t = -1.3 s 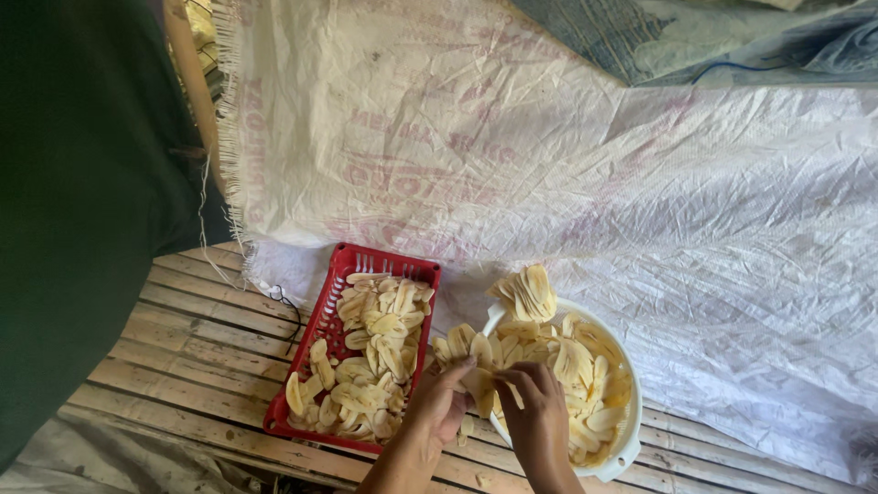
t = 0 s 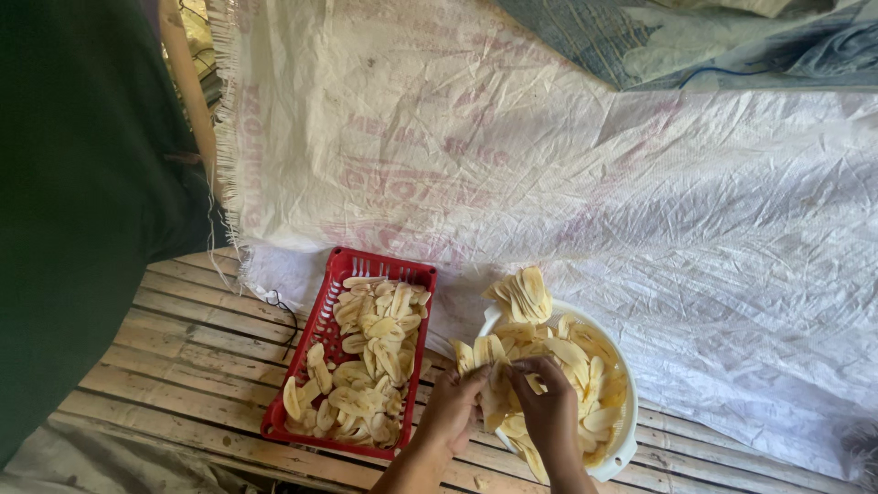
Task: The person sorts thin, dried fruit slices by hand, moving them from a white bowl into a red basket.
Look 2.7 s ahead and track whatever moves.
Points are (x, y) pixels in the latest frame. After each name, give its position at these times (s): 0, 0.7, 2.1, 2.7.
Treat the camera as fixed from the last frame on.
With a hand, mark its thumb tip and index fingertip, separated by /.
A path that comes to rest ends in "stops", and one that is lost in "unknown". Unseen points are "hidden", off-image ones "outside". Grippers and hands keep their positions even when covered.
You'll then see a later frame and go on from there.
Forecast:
bunch of pale yellow fruit slices: (484, 369) (496, 377) (488, 331) (486, 349)
left hand: (486, 369)/(492, 384) (502, 381)/(507, 373) (488, 352)/(490, 304) (498, 376)/(499, 324)
right hand: (512, 373)/(515, 364) (522, 364)/(519, 355) (595, 356)/(598, 347) (508, 376)/(514, 356)

